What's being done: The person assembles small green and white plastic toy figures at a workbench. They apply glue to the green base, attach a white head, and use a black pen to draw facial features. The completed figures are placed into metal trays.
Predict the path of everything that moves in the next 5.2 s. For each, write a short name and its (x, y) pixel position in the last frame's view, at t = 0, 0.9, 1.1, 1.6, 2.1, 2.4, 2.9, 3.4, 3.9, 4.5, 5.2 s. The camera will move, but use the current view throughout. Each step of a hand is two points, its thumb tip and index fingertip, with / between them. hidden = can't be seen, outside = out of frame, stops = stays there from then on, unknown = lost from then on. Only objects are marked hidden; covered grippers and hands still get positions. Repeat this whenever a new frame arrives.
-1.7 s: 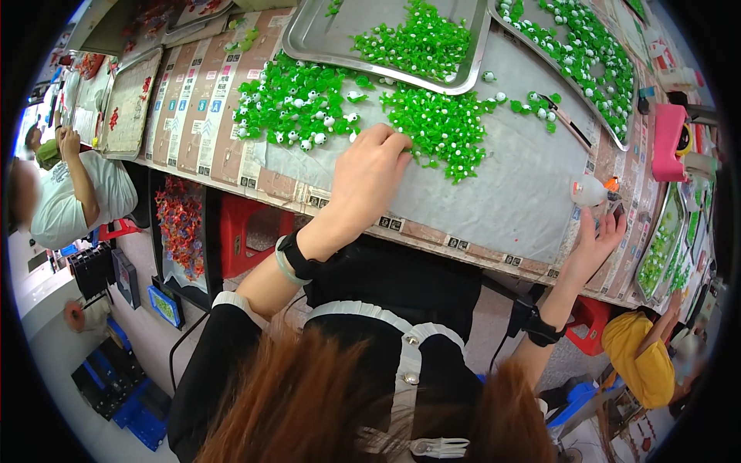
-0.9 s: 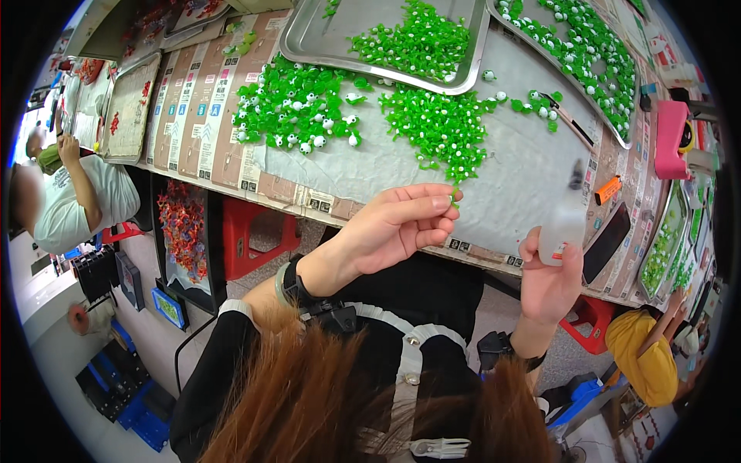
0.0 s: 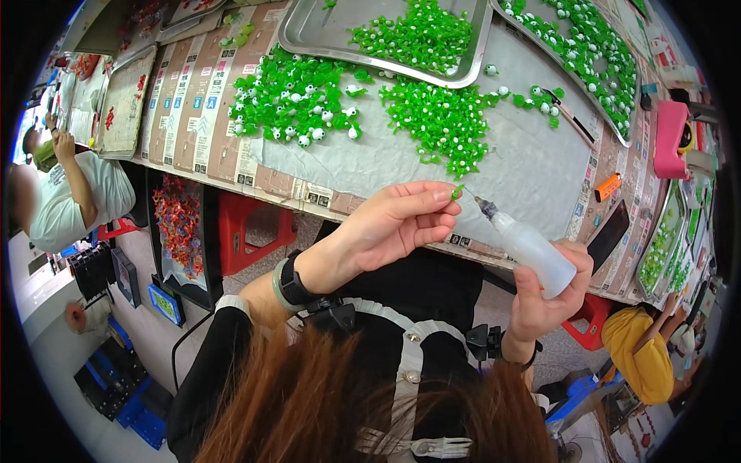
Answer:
translucent glue bottle with needle tip: (531, 252) (538, 259) (539, 259) (561, 249) (593, 194) stops
small green toy body: (457, 192) (453, 194) (452, 194) (453, 197) (437, 183) (451, 188) (462, 203) (474, 222) (475, 239) (477, 240) (472, 231)
white and green toy head: (553, 122) (553, 122) (553, 122) (553, 122) (553, 122) (560, 123) (503, 206) (490, 223) (488, 236) (489, 238) (483, 227)
left hand: (435, 193)/(453, 192) (439, 200)/(447, 182) (439, 201)/(448, 183) (440, 199)/(450, 185) (427, 185)/(434, 176) (439, 190)/(445, 181) (449, 206)/(459, 194) (460, 227)/(467, 215) (465, 240)/(473, 227) (468, 244)/(478, 229) (471, 231)/(476, 227)
right hand: (509, 269)/(555, 251) (525, 275)/(559, 257) (528, 275)/(557, 259) (566, 260)/(580, 246) (601, 203)/(627, 211) (559, 130)/(563, 117) (515, 212)/(507, 188) (493, 234)/(495, 217) (489, 245)/(490, 231) (493, 246)/(493, 235) (490, 229)/(486, 228)

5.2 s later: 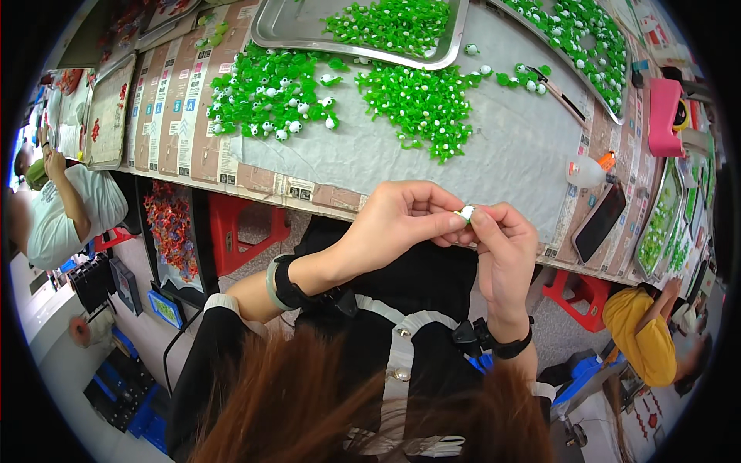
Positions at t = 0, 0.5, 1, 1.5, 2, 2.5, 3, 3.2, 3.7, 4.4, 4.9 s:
small green toy body: (459, 216) (463, 226) (473, 221) (473, 220) (472, 225) (475, 227) (472, 226) (472, 228) (470, 227) (335, 130) (337, 129)
white and green toy head: (468, 213) (473, 222) (486, 216) (485, 214) (477, 212) (481, 215) (481, 218) (478, 219) (479, 222) (343, 125) (345, 124)
left hand: (457, 217)/(463, 212) (455, 235)/(462, 214) (460, 229)/(465, 210) (456, 228)/(463, 216) (454, 239)/(471, 236) (458, 238)/(470, 233) (461, 236)/(457, 223) (460, 233)/(462, 220) (461, 238)/(461, 231) (348, 135)/(347, 125) (407, 158)/(409, 152)
right hand: (478, 214)/(473, 213) (481, 228)/(479, 220) (495, 224)/(495, 206) (491, 223)/(492, 198) (498, 219)/(472, 185) (495, 226)/(475, 195) (502, 209)/(475, 200) (497, 211)/(472, 202) (497, 217)/(475, 203) (568, 214)/(582, 207) (574, 171)/(587, 163)

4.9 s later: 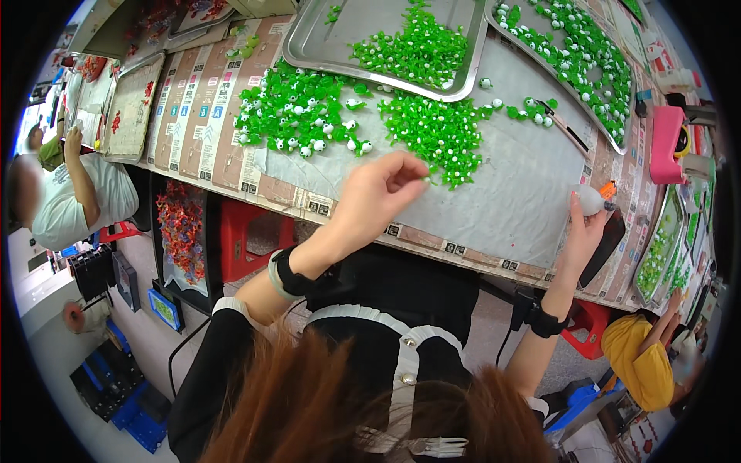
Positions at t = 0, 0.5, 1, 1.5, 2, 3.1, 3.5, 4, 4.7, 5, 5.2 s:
translucent glue bottle with needle tip: (589, 200) (541, 236) (531, 259) (533, 261) (540, 267) (597, 194) (588, 192) stops
small green toy body: (430, 177) (459, 203) (458, 205) (458, 207) (456, 211) (445, 195) (442, 195) (438, 197) (471, 235) (473, 247) (471, 257)
white and green toy head: (485, 111) (485, 111) (485, 111) (485, 111) (485, 111) (485, 111) (485, 111) (509, 167) (485, 238) (482, 246) (481, 254)
left hand: (421, 183)/(424, 177) (440, 206)/(451, 201) (436, 207)/(447, 203) (438, 208)/(448, 206) (441, 216)/(445, 204) (434, 196)/(438, 188) (431, 193)/(435, 186) (428, 197)/(432, 189) (457, 238)/(463, 227) (459, 248)/(462, 238) (457, 256)/(461, 246)
right hand: (576, 200)/(589, 192) (532, 257)/(550, 227) (510, 285)/(562, 260) (515, 280)/(562, 260) (533, 286)/(565, 265) (589, 200)/(608, 197) (528, 148)/(521, 138) (515, 172)/(512, 156) (492, 247)/(497, 232) (486, 255)/(492, 248) (481, 264)/(489, 259)

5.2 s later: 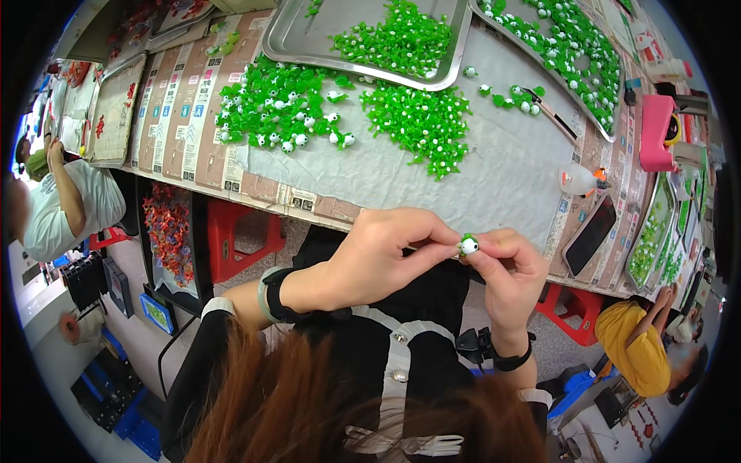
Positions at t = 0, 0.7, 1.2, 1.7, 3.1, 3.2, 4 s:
small green toy body: (460, 249) (461, 245) (464, 248) (466, 234) (467, 239) (467, 239) (472, 247)
white and green toy head: (469, 245) (472, 245) (474, 247) (476, 234) (467, 228) (468, 228) (476, 233)
left hand: (445, 248)/(449, 238) (447, 248)/(458, 228) (450, 252)/(457, 221) (459, 239)/(457, 213) (457, 229)/(438, 216) (457, 229)/(439, 215) (454, 236)/(468, 221)
right hand: (470, 255)/(478, 250) (473, 255)/(482, 250) (475, 256)/(485, 250) (485, 236)/(487, 232) (476, 225)/(477, 231) (476, 226)/(477, 231) (484, 243)/(482, 223)

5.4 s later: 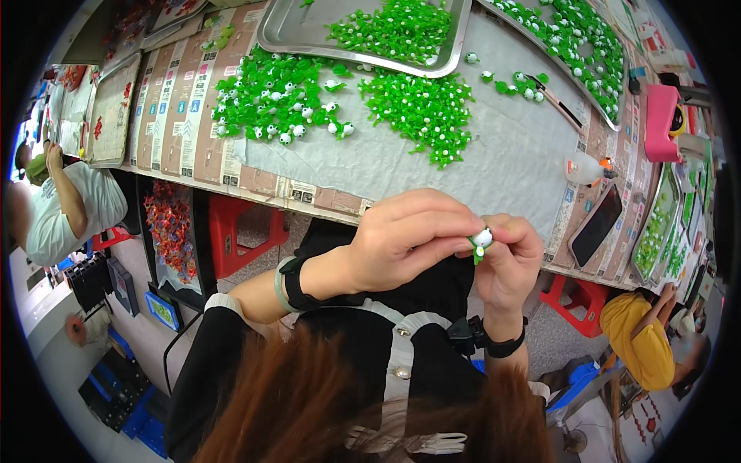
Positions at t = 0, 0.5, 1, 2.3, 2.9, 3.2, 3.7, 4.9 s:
translucent glue bottle with needle tip: (584, 169) (584, 169) (584, 169) (598, 181) (517, 215) (506, 217) (523, 200) (549, 244)
small green toy body: (478, 252) (479, 254) (391, 173) hidden hidden hidden hidden hidden
white and green toy head: (482, 237) (482, 239) (382, 172) hidden hidden hidden hidden hidden
small green toy body: hidden hidden hidden (391, 122) (459, 195) (463, 197) (444, 172) (446, 178)
left hand: (462, 242)/(475, 223) (461, 247)/(474, 226) (388, 181)/(390, 160) (390, 136)/(394, 115) (443, 188)/(452, 178) (449, 193)/(458, 189) (428, 171)/(437, 179) (428, 177)/(434, 179)
right hand: (485, 246)/(491, 233) (485, 246)/(492, 236) (465, 212)/(459, 193) (584, 174)/(595, 164) (507, 232)/(501, 189) (492, 233)/(491, 189) (510, 222)/(523, 175) (542, 271)/(578, 242)

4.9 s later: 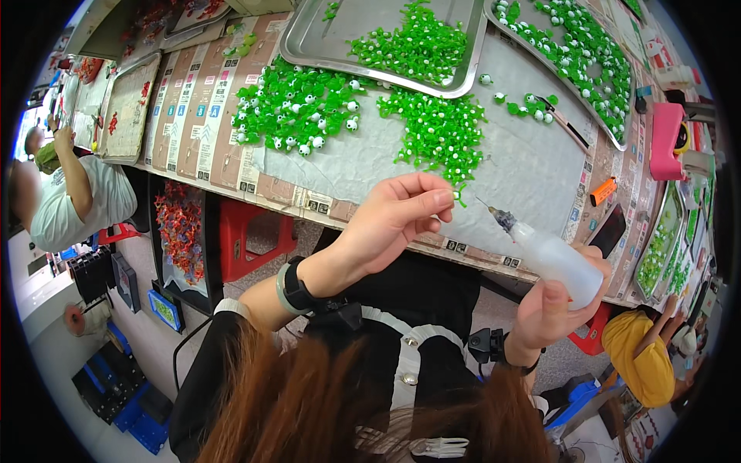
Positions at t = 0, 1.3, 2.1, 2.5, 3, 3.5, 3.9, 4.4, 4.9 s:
translucent glue bottle with needle tip: (553, 260) (546, 259) (583, 206) (577, 203) stops
small green toy body: (459, 196) (461, 202) (465, 204) (476, 213) (471, 214) (472, 214) (459, 203) (426, 176) (454, 204)
white and green toy head: (499, 98) (499, 98) (499, 98) (499, 98) (499, 98) (499, 98) (499, 98) (499, 96) (497, 210)
left hand: (442, 194)/(447, 196) (442, 201)/(447, 193) (449, 200)/(450, 204) (460, 213)/(456, 213) (457, 217)/(455, 218) (457, 213)/(455, 215) (445, 201)/(443, 206) (408, 176)/(412, 181) (436, 201)/(437, 202)
right hand: (546, 285)/(581, 259) (538, 280)/(572, 258) (579, 205)/(599, 206) (497, 231)/(542, 202) (479, 227)/(517, 197) (488, 227)/(513, 196) (492, 219)/(512, 193) (499, 95)/(504, 88) (509, 214)/(505, 190)

